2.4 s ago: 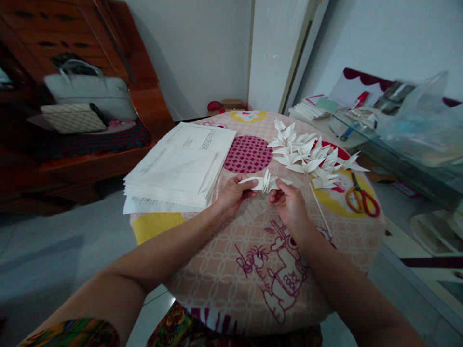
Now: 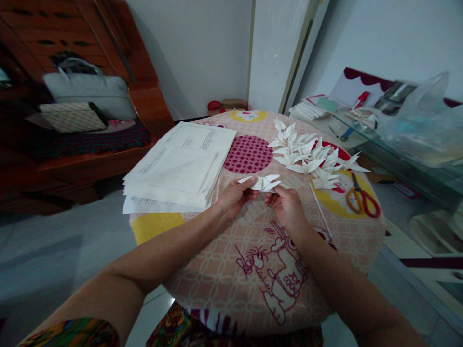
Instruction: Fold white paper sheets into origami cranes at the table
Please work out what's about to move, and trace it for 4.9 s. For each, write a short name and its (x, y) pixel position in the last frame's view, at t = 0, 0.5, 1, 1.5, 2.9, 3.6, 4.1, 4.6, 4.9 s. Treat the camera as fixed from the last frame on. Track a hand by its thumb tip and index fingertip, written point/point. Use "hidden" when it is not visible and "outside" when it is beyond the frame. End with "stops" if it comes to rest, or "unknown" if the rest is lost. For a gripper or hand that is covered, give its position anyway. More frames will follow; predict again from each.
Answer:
left hand: (258, 178)/(257, 182) (259, 181)/(261, 182) (257, 181)/(260, 180) (258, 180)/(260, 180) (262, 176)/(256, 190) (264, 176)/(259, 191) (273, 183)/(267, 194) (272, 185)/(265, 192) (267, 184)/(262, 189)

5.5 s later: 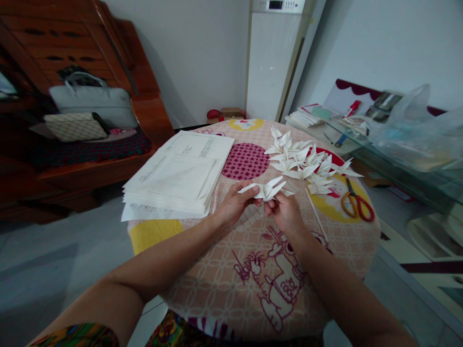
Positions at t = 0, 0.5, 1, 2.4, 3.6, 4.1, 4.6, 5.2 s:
left hand: (262, 188)/(257, 196) (259, 187)/(255, 196) (257, 184)/(256, 191) (261, 190)/(261, 193) (248, 183)/(247, 185) (244, 181)/(250, 185) unknown
right hand: (270, 186)/(271, 198) (269, 188)/(270, 200) (273, 185)/(271, 195) (274, 180)/(275, 196) (280, 181)/(280, 192) (279, 182)/(280, 197) (273, 185)/(272, 197) (269, 185)/(272, 197)

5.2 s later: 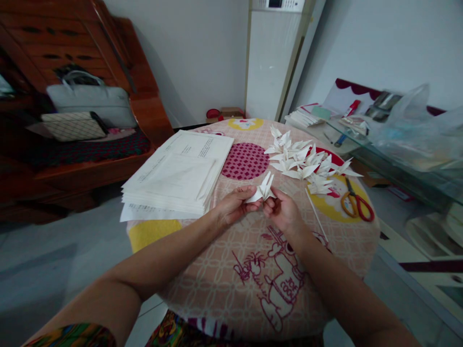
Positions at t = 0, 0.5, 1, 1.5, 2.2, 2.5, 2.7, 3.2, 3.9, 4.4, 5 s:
right hand: (269, 185)/(272, 197) (271, 182)/(275, 198) (274, 179)/(277, 197) (276, 181)/(279, 198) (273, 184)/(276, 199) (273, 186)/(276, 198) (275, 183)/(277, 198) (277, 182)/(279, 197) (273, 184)/(276, 198) (275, 183)/(278, 197) (278, 182)/(281, 196)

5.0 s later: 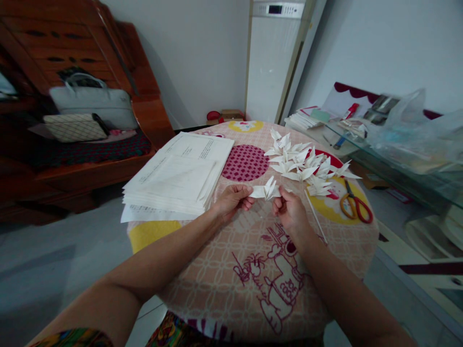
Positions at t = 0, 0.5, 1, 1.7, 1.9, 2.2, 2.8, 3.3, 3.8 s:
white origami paper crane: (267, 191) (268, 191) (268, 190) (261, 200) (262, 202) (264, 202) (262, 193) stops
left hand: (257, 188)/(251, 196) (257, 189)/(252, 196) (251, 180)/(251, 192) (261, 197)/(254, 203) (262, 198)/(256, 205) (262, 198)/(256, 204) (260, 194)/(256, 200) (260, 195)/(255, 201) (257, 192)/(253, 198)
right hand: (278, 183)/(281, 198) (278, 184)/(283, 198) (278, 183)/(282, 196) (271, 188)/(272, 202) (268, 192)/(270, 201) (270, 192)/(270, 198) (268, 189)/(271, 202) (270, 187)/(272, 200) (272, 186)/(274, 200)

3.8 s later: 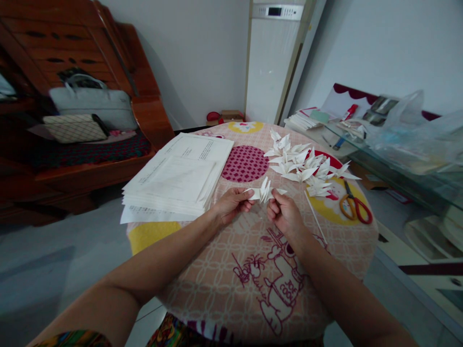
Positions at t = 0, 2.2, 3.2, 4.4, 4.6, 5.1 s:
left hand: (257, 193)/(253, 199) (249, 188)/(244, 191) (240, 189)/(244, 187) (249, 193)/(249, 194) (250, 192)/(251, 194) (251, 196)/(252, 197)
right hand: (271, 187)/(274, 201) (281, 184)/(283, 196) (277, 193)/(276, 194) (272, 196)/(269, 193) (272, 195)/(269, 196) (269, 197)/(266, 198)

